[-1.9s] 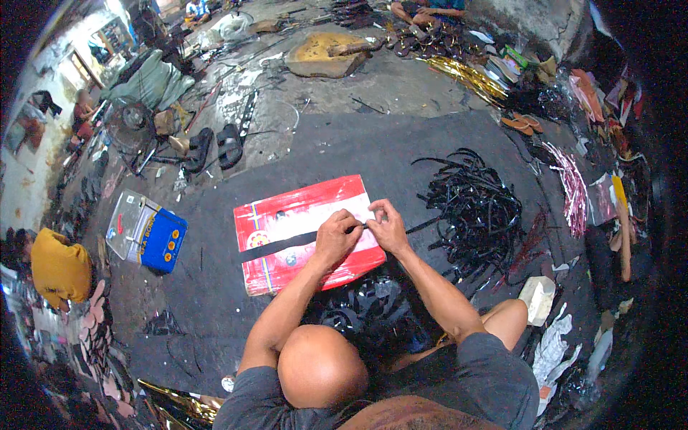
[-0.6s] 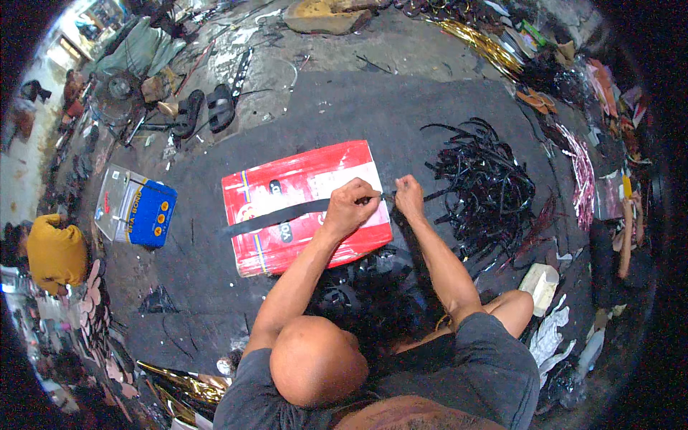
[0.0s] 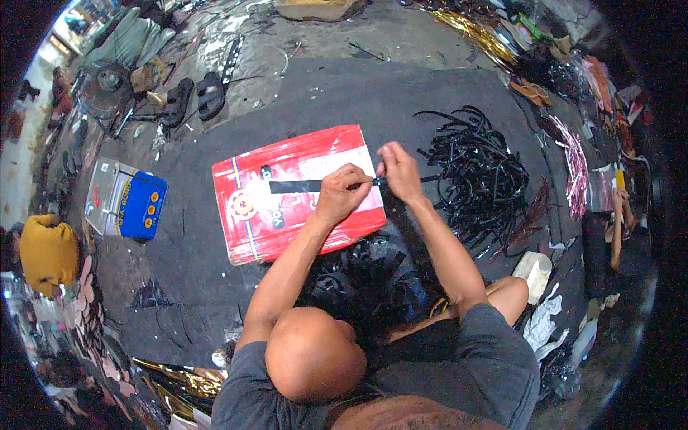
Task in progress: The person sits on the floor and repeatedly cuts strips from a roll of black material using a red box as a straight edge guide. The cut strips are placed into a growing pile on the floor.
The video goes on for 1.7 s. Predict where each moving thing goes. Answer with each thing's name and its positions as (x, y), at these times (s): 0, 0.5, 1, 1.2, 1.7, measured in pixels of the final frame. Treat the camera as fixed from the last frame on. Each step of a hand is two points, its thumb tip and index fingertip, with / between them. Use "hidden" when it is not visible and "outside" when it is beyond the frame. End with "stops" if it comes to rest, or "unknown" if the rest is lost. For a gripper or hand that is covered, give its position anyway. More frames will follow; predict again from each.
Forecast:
black strip: (316, 186) (380, 181) (392, 186) (394, 190) (408, 182)
left hand: (370, 182)/(370, 181) (371, 183)/(373, 180) (374, 183)/(375, 181) (373, 182)/(373, 180) (369, 196)/(381, 177)
right hand: (389, 149)/(386, 153) (390, 161)/(390, 168) (405, 174)/(408, 178) (405, 180)/(409, 180) (420, 184)/(426, 183)

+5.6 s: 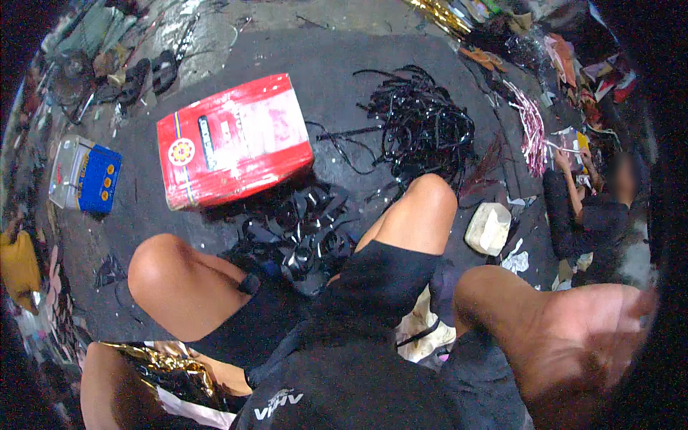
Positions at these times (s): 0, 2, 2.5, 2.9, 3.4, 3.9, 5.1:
black strip: hidden hidden (282, 252) (246, 222) (202, 186) (200, 149) (231, 101)
right hand: (586, 359)/(627, 334) (290, 234)/(294, 237) (303, 276)/(299, 249) (340, 226)/(336, 204) (332, 220)/(321, 204) (289, 196)/(269, 116) (299, 100)/(295, 106)

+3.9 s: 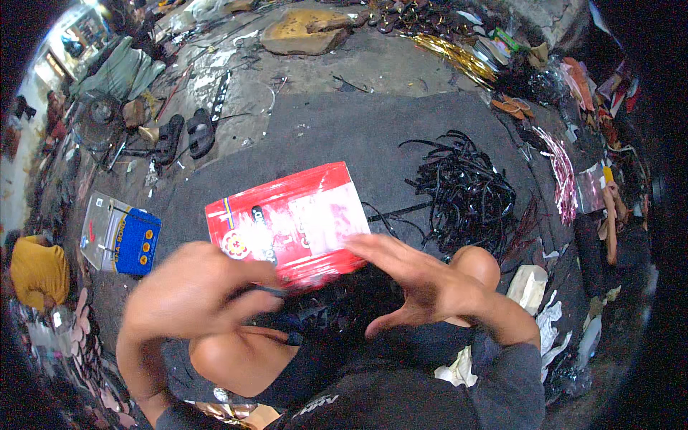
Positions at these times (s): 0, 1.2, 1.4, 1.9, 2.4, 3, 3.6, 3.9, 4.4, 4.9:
black strip: (288, 295) (287, 195) (290, 212) (271, 232) (279, 219) (277, 214) (278, 217) (280, 219) (288, 215) (284, 215)
left hand: (266, 306)/(264, 290) (216, 249)/(214, 255) (219, 250)/(218, 255) (179, 258)/(176, 259) (337, 197)/(334, 186) (339, 199)/(336, 192) (336, 195)/(334, 196) (343, 192)/(340, 192) (353, 189)/(351, 188) (351, 192)/(351, 189)
right hand: (372, 325)/(350, 249) (359, 197)/(353, 199) (361, 200)/(357, 204) (348, 208)/(348, 206) (343, 192)/(345, 185) (351, 198)/(347, 187) (346, 192)/(351, 184) (351, 184)/(360, 188) (361, 164)/(363, 174) (370, 175)/(375, 178)

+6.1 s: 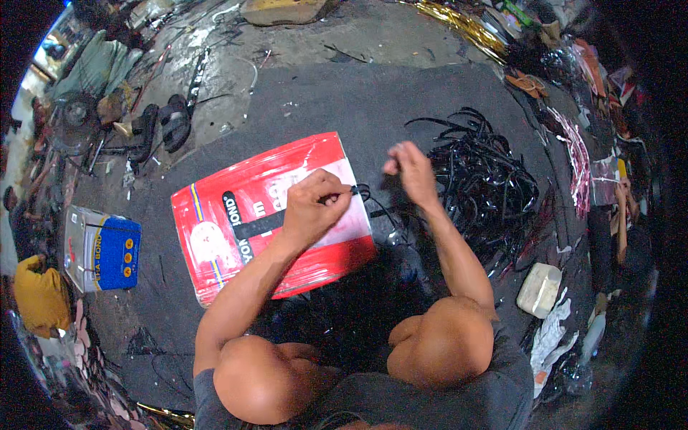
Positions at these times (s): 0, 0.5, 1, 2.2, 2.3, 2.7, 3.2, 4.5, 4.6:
black strip: (335, 197) (378, 194) (384, 192) hidden hidden hidden hidden hidden hidden
black strip: hidden hidden hidden (385, 293) (373, 277) (335, 276) (374, 230) hidden hidden
left hand: (345, 193)/(345, 191) (354, 189)/(354, 186) (344, 202)/(356, 188) (379, 297)/(388, 243) (364, 273)/(362, 232) (295, 279)/(297, 263) (137, 295)/(133, 276) (341, 328)/(347, 254) (344, 323)/(354, 275)
right hand: (396, 154)/(390, 162) (390, 172)/(393, 177) (394, 174)/(401, 175) (374, 316)/(366, 298) (371, 299)/(358, 278) (353, 298)/(353, 276) (402, 254)/(401, 222) (360, 326)/(350, 295) (353, 325)/(341, 295)

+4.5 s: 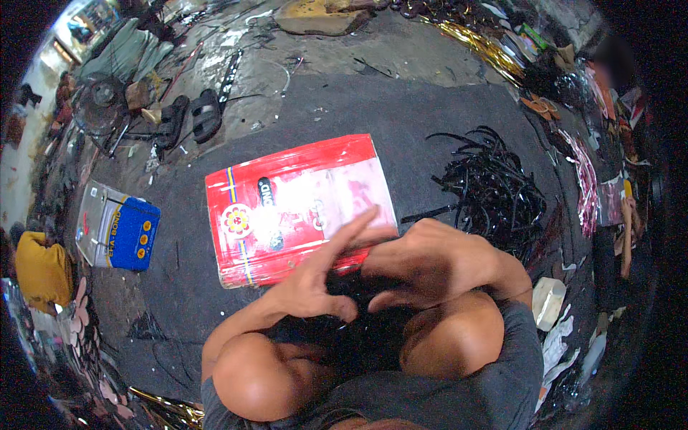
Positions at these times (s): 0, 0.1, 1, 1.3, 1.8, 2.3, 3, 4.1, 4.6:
black strip: hidden hidden (301, 205) (286, 206) (286, 206) (286, 203) (292, 204) (293, 206) (322, 197)
left hand: (370, 305)/(379, 239) (370, 303)/(381, 263) (247, 207)/(248, 174) (359, 197)/(356, 181) (360, 198)/(359, 188) (360, 194)/(357, 187) (365, 188)/(364, 187) (377, 186)/(377, 182) (384, 185)/(383, 183)
right hand: (388, 304)/(380, 275) (381, 302)/(373, 273) (365, 188)/(366, 184) (368, 188)/(371, 178) (373, 197)/(373, 187) (375, 192)/(372, 182) (378, 177)/(387, 181) (402, 171)/(405, 173) (421, 161)/(422, 165)

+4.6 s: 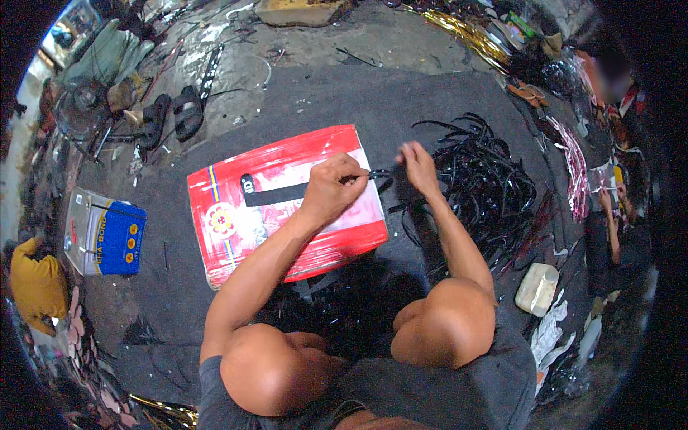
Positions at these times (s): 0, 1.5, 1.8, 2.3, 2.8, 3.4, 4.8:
black strip: hidden hidden (345, 279) (289, 216) (239, 200) (265, 213) (273, 204)
left hand: (366, 176)/(364, 174) (319, 298)/(314, 279) (332, 288)/(332, 279) (164, 252)/(165, 251) (146, 252)/(146, 244) (338, 184)/(335, 167) (347, 183)/(345, 178)
right hand: (404, 149)/(405, 153) (502, 151)/(506, 148) (347, 296)/(320, 253) (378, 205)/(376, 195) (339, 176)/(326, 166) (352, 183)/(346, 169) (363, 179)/(363, 170)

